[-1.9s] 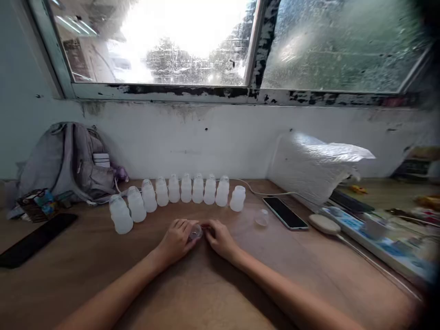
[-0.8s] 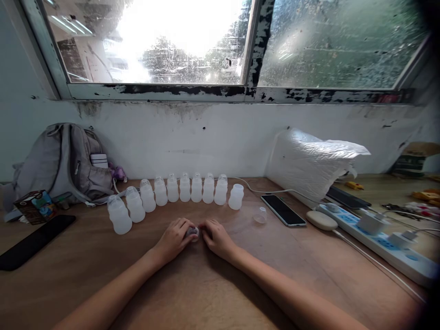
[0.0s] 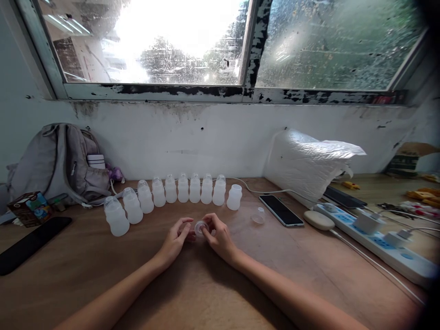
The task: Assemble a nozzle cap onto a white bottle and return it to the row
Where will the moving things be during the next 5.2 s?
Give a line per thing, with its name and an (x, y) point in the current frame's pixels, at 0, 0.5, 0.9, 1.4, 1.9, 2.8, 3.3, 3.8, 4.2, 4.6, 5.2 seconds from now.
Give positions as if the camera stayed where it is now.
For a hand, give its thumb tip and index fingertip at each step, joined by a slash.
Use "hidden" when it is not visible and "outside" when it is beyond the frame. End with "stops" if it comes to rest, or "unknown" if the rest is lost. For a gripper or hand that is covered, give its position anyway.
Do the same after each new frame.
translucent nozzle cap with screw collar: (200, 229) (200, 231) (198, 233) (199, 232) (190, 229) (193, 229) (192, 238) (191, 236) (191, 236) (194, 233) (182, 218)
white plastic bottle: (234, 198) (234, 198) (234, 198) (234, 198) (234, 198) (234, 198) (234, 198) (234, 198) (234, 197) (232, 197) (214, 206)
left hand: (191, 224)/(193, 221) (198, 240)/(202, 229) (190, 246)/(199, 228) (194, 245)/(201, 228) (189, 228)/(190, 222) (194, 232)/(195, 223) (192, 231)/(190, 223) (188, 229)/(191, 225) (192, 237)/(195, 226) (194, 232)/(193, 227) (178, 215)/(180, 218)
right hand: (204, 228)/(203, 222) (205, 233)/(205, 230) (202, 233)/(204, 232) (202, 233)/(202, 230) (197, 228)/(195, 223) (203, 220)/(202, 222) (230, 208)/(238, 206) (235, 204)/(245, 193) (230, 204)/(238, 196) (230, 204)/(235, 199) (219, 214)/(221, 202)

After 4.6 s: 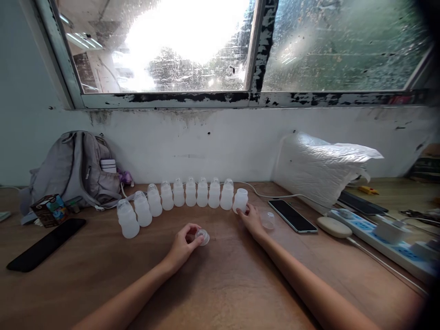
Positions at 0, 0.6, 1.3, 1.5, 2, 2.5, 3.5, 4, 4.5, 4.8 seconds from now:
translucent nozzle cap with screw collar: (202, 237) (190, 222) (189, 224) (190, 224) (190, 223) (195, 225) (192, 222) (193, 225) (199, 234) (197, 229)
white plastic bottle: (240, 202) (223, 210) (208, 225) (209, 225) (209, 226) (215, 228) (209, 223) (210, 226) (217, 235) (215, 228)
left hand: (203, 237)/(201, 231) (186, 219)/(188, 222) (186, 219)/(188, 222) (187, 219)/(188, 222) (186, 220)/(187, 221) (192, 228)/(192, 222) (188, 220)/(189, 216) (192, 222)/(193, 219) (201, 245)/(205, 235) (202, 240)/(200, 219)
right hand: (238, 209)/(243, 203) (227, 219)/(229, 206) (217, 235)/(212, 219) (217, 234)/(212, 219) (216, 236)/(213, 219) (225, 211)/(227, 236) (217, 226)/(216, 217) (218, 224)/(214, 219) (221, 218)/(217, 227) (220, 221)/(217, 220)

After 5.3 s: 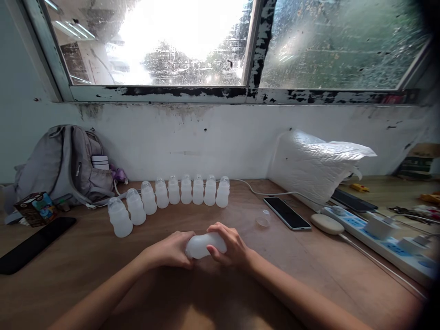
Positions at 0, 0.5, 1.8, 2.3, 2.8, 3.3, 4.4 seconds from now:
translucent nozzle cap with screw collar: hidden hidden (190, 211) (194, 214) (195, 217) (192, 215) (211, 222)
white plastic bottle: (206, 245) (206, 240) (201, 229) (198, 234) (194, 232) (192, 231) (193, 229)
clear dome cover: (263, 218) (263, 218) (263, 218) (263, 218) (261, 218) (259, 218) (226, 205)
left hand: (195, 266)/(199, 250) (192, 251)/(190, 242) (187, 217)/(186, 213) (197, 229)/(195, 216) (196, 232)/(193, 215) (197, 239)/(194, 220) (191, 228)/(192, 223)
right hand: (210, 249)/(208, 236) (211, 229)/(213, 232) (205, 224)/(203, 227) (199, 241)/(198, 228) (243, 208)/(241, 201) (262, 208)/(256, 203) (231, 200)/(230, 201)

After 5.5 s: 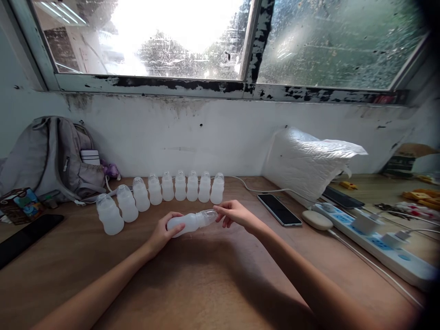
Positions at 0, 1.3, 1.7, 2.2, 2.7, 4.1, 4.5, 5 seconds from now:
translucent nozzle cap with screw collar: (200, 219) (200, 218) (207, 239) (208, 243) (207, 210) (235, 182) stops
white plastic bottle: (183, 225) (183, 225) (188, 241) (187, 247) (199, 229) (232, 195) stops
clear dome cover: (209, 216) (207, 217) (211, 238) (213, 243) (209, 205) (236, 179) (233, 177) (233, 177)
left hand: (183, 224)/(184, 218) (183, 223)/(183, 219) (183, 231)/(184, 235) (182, 239)/(183, 243) (198, 239)/(200, 224) (196, 246)/(197, 231) (191, 237)/(185, 221) (186, 230)/(179, 218)
right hand: (215, 206)/(216, 216) (210, 207)/(207, 217) (214, 222)/(207, 237) (215, 227)/(205, 242) (213, 204)/(206, 208) (231, 203)/(232, 197) (241, 209)/(247, 199) (260, 217)/(267, 208)

